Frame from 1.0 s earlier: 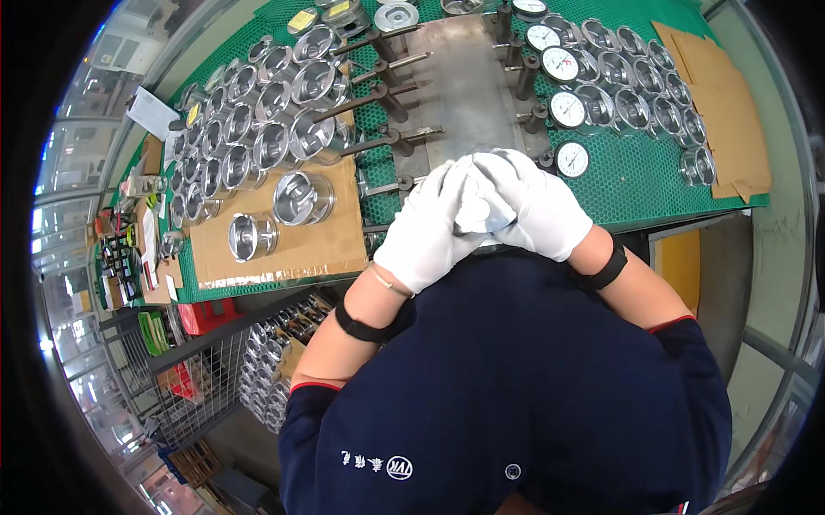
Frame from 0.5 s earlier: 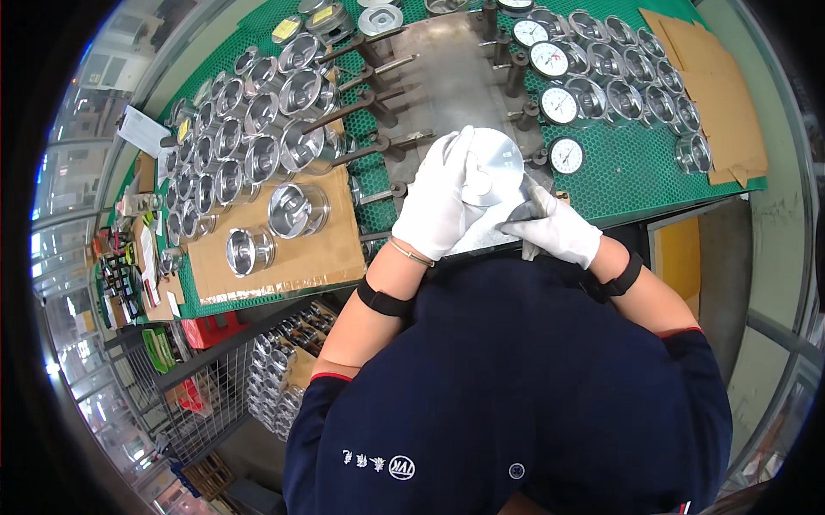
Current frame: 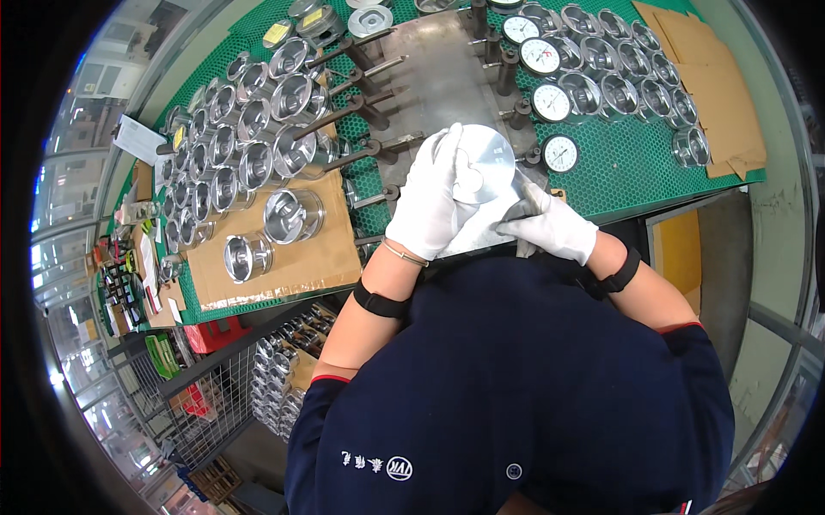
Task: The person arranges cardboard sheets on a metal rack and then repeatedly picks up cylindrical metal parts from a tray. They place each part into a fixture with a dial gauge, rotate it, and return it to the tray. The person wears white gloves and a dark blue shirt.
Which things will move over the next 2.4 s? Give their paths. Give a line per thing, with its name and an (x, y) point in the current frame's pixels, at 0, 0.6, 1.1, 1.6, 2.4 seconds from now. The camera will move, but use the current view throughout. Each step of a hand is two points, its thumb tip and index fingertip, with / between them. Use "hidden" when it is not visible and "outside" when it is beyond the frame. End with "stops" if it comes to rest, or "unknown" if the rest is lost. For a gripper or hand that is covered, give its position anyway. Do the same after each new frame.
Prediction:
shiny metal piston: (480, 166) (485, 187) (667, 143) (667, 143) (660, 149)
shiny metal piston: (293, 216) (293, 216) (296, 214) (294, 237) (475, 198)
left hand: (486, 199)/(460, 125) (482, 201)/(462, 144) (309, 208)/(285, 202) (307, 215)/(295, 231) (462, 232)/(443, 170)
right hand: (503, 231)/(510, 179) (511, 233)/(519, 170) (671, 160)/(664, 153) (664, 145)/(681, 141) (493, 223)/(475, 149)

